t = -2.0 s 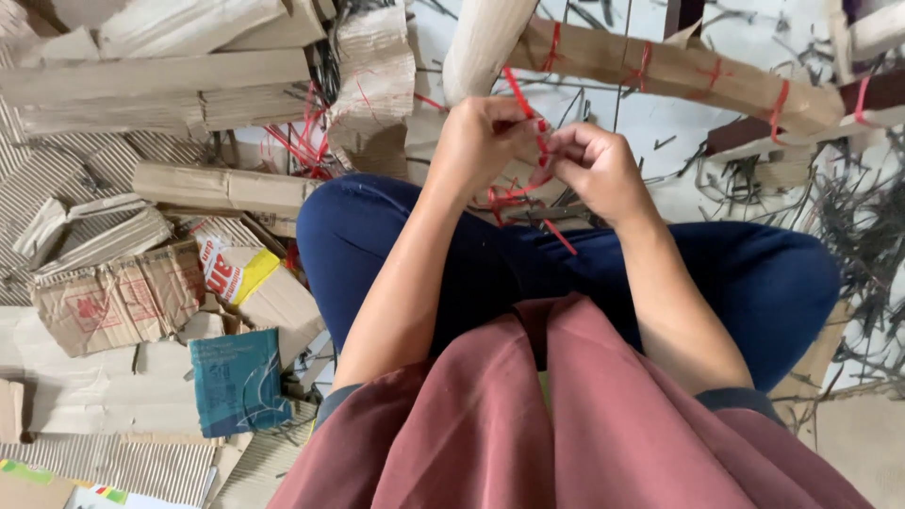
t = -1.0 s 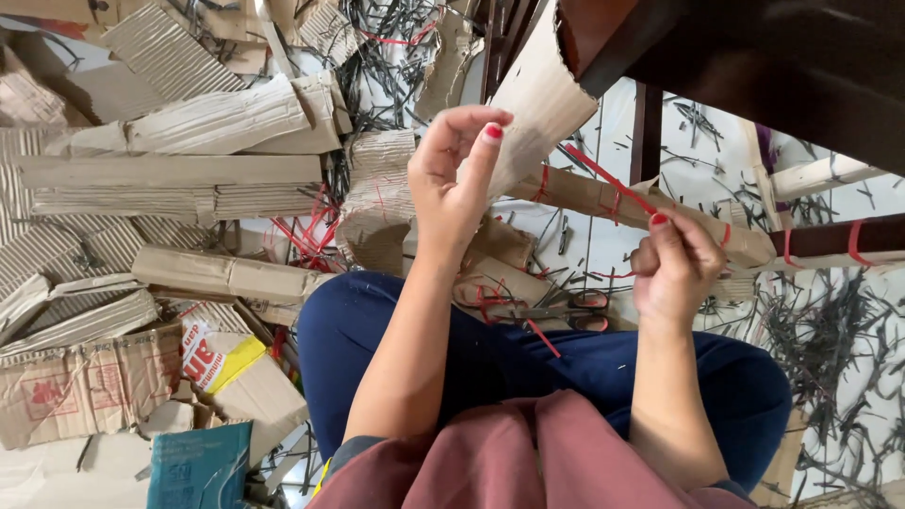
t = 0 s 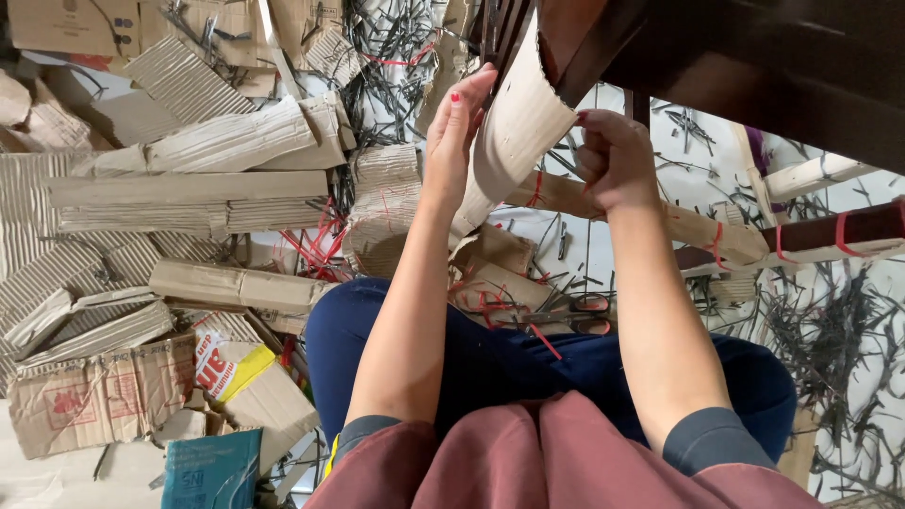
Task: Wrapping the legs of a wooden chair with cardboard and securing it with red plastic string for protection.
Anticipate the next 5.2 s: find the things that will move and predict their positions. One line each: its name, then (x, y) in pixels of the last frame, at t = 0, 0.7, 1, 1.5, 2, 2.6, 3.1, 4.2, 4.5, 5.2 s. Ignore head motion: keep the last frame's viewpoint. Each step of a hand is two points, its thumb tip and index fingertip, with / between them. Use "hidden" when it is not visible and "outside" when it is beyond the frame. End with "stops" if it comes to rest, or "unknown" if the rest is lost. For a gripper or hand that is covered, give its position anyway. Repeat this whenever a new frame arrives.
curved corrugated cardboard sleeve: (515, 130) (515, 130) (515, 129) (471, 134) (472, 144) (481, 144) (510, 154) (532, 116) (528, 121) (550, 135)
red plastic string: (580, 119) (593, 121) (597, 125) (603, 133) (617, 129) (608, 130) (585, 116) (584, 148) (483, 96) (520, 119)
left hand: (458, 97)/(493, 79) (464, 93)/(486, 70) (483, 103)/(496, 71) (501, 184)/(465, 101) (510, 207)/(481, 126) (518, 213)/(486, 126) (535, 225)/(511, 109) (485, 119)/(482, 82) (472, 104)/(459, 64) (522, 149)/(497, 94)
right hand: (596, 116)/(589, 125) (610, 122)/(606, 129) (582, 116)/(581, 119) (637, 140)/(635, 149) (668, 141)/(658, 143) (639, 138)/(643, 151) (605, 117)/(600, 120) (537, 143)/(561, 143) (530, 135)/(572, 122) (541, 142)/(602, 113)

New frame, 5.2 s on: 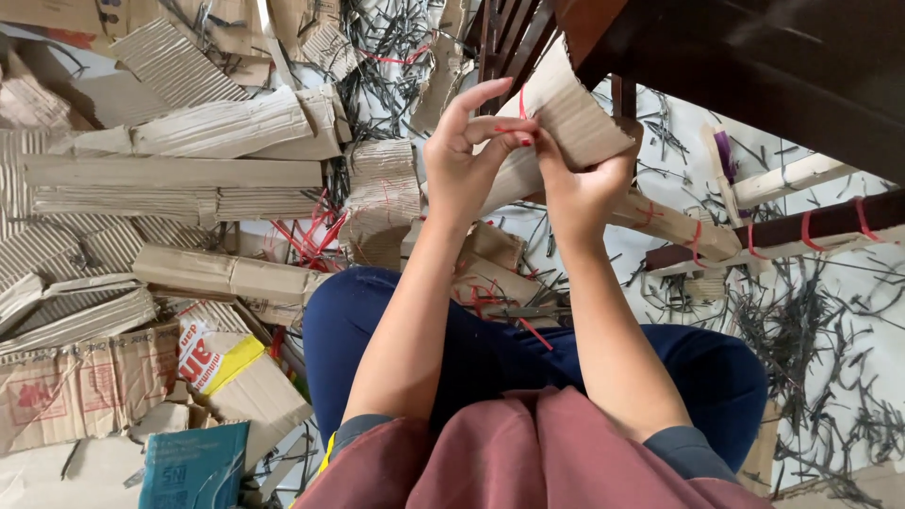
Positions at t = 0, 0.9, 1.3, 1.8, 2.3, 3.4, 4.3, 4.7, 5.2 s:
curved corrugated cardboard sleeve: (552, 124) (533, 95) (523, 95) (500, 104) stops
red plastic string: (522, 107) (575, 133) (551, 119) (518, 99) (528, 106) (518, 122) (511, 109) (517, 105) (507, 108)
left hand: (521, 138)/(503, 81) (551, 124)/(551, 103) (538, 136)/(519, 78) (535, 135)/(495, 56) (513, 134)/(479, 57) (473, 130)/(495, 108) (488, 101)/(512, 131) (486, 105)/(506, 100) (507, 120)/(504, 106)
right hand: (540, 132)/(601, 106) (593, 156)/(582, 145) (531, 152)/(534, 150) (528, 113)/(543, 105) (537, 127)/(529, 110) (572, 134)/(557, 119) (518, 147)/(516, 166) (538, 146)/(535, 148) (520, 149)/(515, 142)

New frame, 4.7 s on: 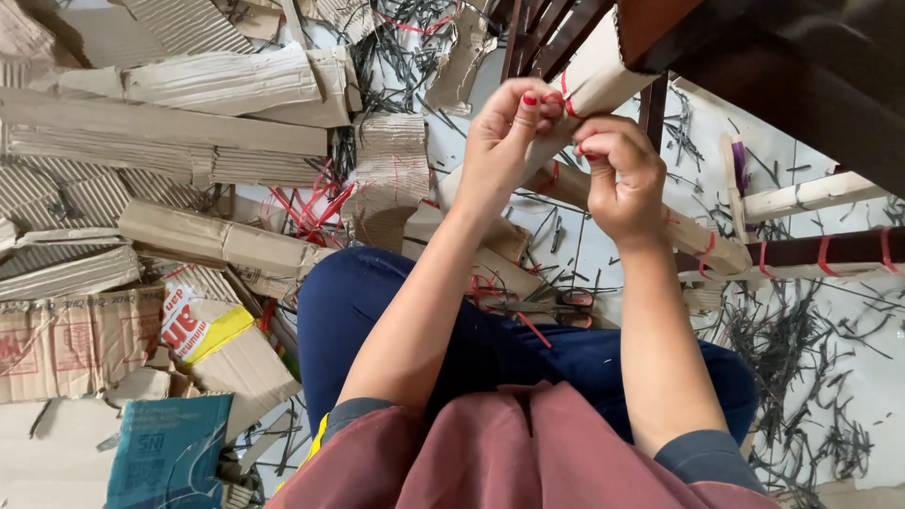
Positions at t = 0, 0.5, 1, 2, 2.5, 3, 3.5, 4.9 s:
black-handled scissors: (561, 307) (561, 307) (561, 307) (561, 307) (561, 307) (561, 307) hidden (540, 279)
left hand: (535, 98)/(555, 96) (552, 116)/(552, 101) (563, 128)/(570, 115) (565, 132)/(566, 119) (564, 134)/(561, 127) (518, 102)/(531, 99) (557, 146)/(557, 143) (591, 173)/(565, 145)
right hand: (581, 146)/(579, 148) (561, 147)/(559, 140) (574, 152)/(566, 153) (585, 129)/(582, 119) (571, 135)/(569, 134) (595, 126)/(616, 121) (567, 197)/(576, 184) (570, 288)/(579, 272)

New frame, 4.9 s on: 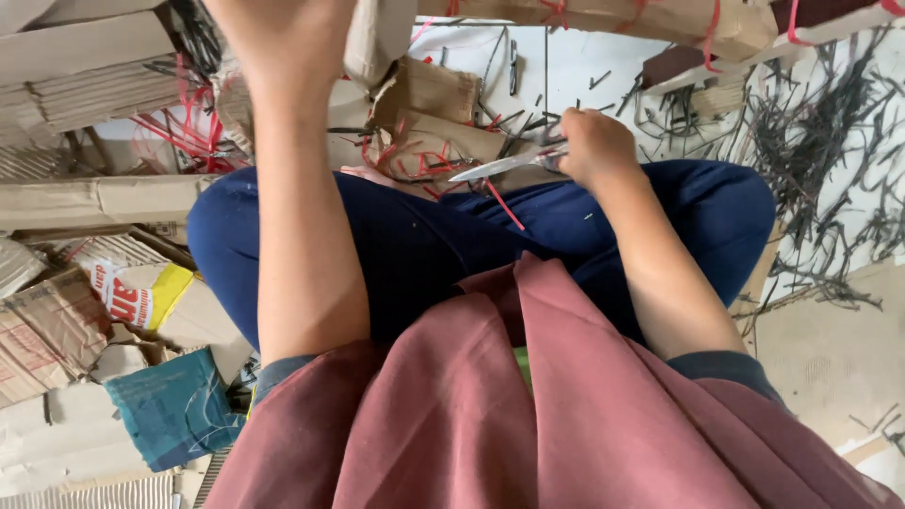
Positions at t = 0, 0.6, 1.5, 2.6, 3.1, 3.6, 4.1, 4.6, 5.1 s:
black-handled scissors: (526, 158) (533, 209) (451, 201) (484, 216) (522, 164) (489, 181) stops
red plastic string: hidden hidden hidden hidden (514, 182) (506, 180) (499, 147) (511, 107) (514, 63)
left hand: (520, 5)/outside outside outside (379, 84)/(384, 69) (417, 108)/(430, 92) (428, 117)/(436, 99) (459, 147)/(453, 115) (460, 119)/(470, 136) (353, 40)/(347, 1)
right hand: (562, 160)/(570, 137) (562, 224)/(544, 206) (559, 199)/(524, 178) (577, 184)/(567, 184) (576, 171)/(572, 141) (534, 169)/(534, 166) (529, 166)/(526, 164) (538, 130)/(533, 128) (570, 52)/(563, 46)

